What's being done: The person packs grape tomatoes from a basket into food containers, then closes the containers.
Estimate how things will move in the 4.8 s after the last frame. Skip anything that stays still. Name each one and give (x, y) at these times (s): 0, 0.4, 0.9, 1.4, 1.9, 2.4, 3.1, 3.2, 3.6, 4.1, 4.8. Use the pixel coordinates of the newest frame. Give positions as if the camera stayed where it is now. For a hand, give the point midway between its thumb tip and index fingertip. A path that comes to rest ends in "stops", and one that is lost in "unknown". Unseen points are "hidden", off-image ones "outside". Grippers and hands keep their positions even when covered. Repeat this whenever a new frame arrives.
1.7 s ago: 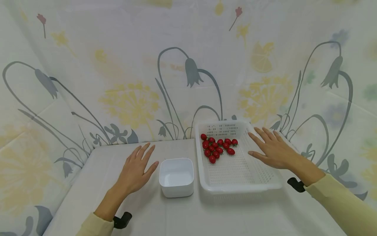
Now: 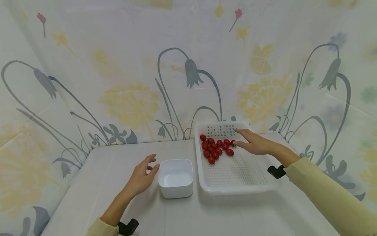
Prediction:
left hand: (160, 160) (161, 162) (163, 164) (164, 166) stops
right hand: (235, 136) (233, 138) (232, 141) (231, 144) (231, 147) (230, 150) (227, 153) (227, 153) (226, 152) (226, 150) (225, 147)

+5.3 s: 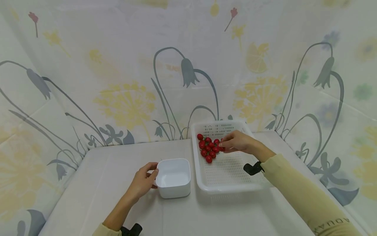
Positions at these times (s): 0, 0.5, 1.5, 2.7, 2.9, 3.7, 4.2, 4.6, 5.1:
red grape tomato: (222, 148) (221, 148) (212, 151) (190, 151) (185, 156) (170, 169) (165, 170) (165, 174) (165, 177)
right hand: (221, 145) (221, 146) (212, 149) (191, 151) (185, 155) (169, 169) (166, 171) (166, 174) (167, 176)

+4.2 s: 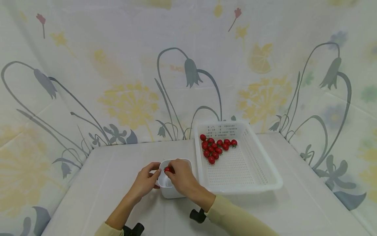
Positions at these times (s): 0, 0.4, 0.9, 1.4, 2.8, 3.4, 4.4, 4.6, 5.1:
red grape tomato: (168, 170) (167, 174) (168, 177) stops
right hand: (168, 171) (169, 174) (169, 176) (170, 176) (168, 168) (195, 155) (225, 138) (227, 138) (229, 142)

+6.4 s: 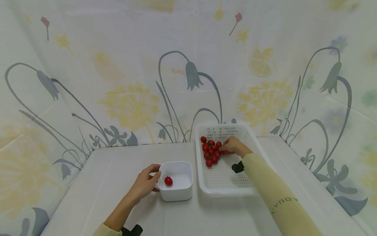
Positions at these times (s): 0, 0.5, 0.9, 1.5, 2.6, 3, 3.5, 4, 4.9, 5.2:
red grape tomato: (223, 151) (220, 148) (216, 146) (214, 144) (208, 146) (203, 149) (195, 155) (183, 163) (170, 179) (168, 180)
right hand: (222, 149) (220, 145) (217, 143) (215, 142) (209, 145) (205, 149) (196, 155) (185, 164) (171, 179) (169, 181)

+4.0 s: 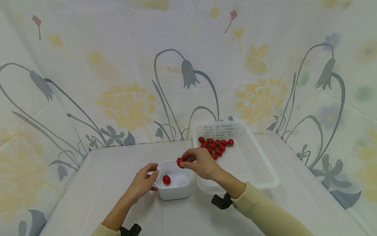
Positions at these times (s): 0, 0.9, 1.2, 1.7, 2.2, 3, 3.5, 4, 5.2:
red grape tomato: (181, 162) (168, 177) (166, 179) (163, 183) (163, 184) stops
right hand: (182, 162) (169, 178) (167, 180) (165, 183) (165, 184) (167, 182) (168, 171) (189, 160) (215, 156)

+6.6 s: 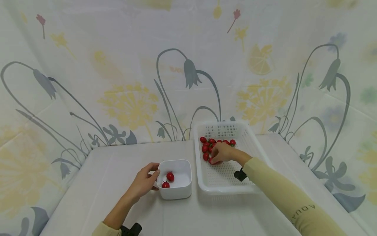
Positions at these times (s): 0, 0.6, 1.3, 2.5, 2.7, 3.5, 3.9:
red grape tomato: (212, 160) (211, 160) (209, 158) (202, 158) (200, 158) (186, 161) (176, 168)
right hand: (213, 161) (211, 159) (209, 158) (204, 158) (203, 159) (188, 163) (178, 169)

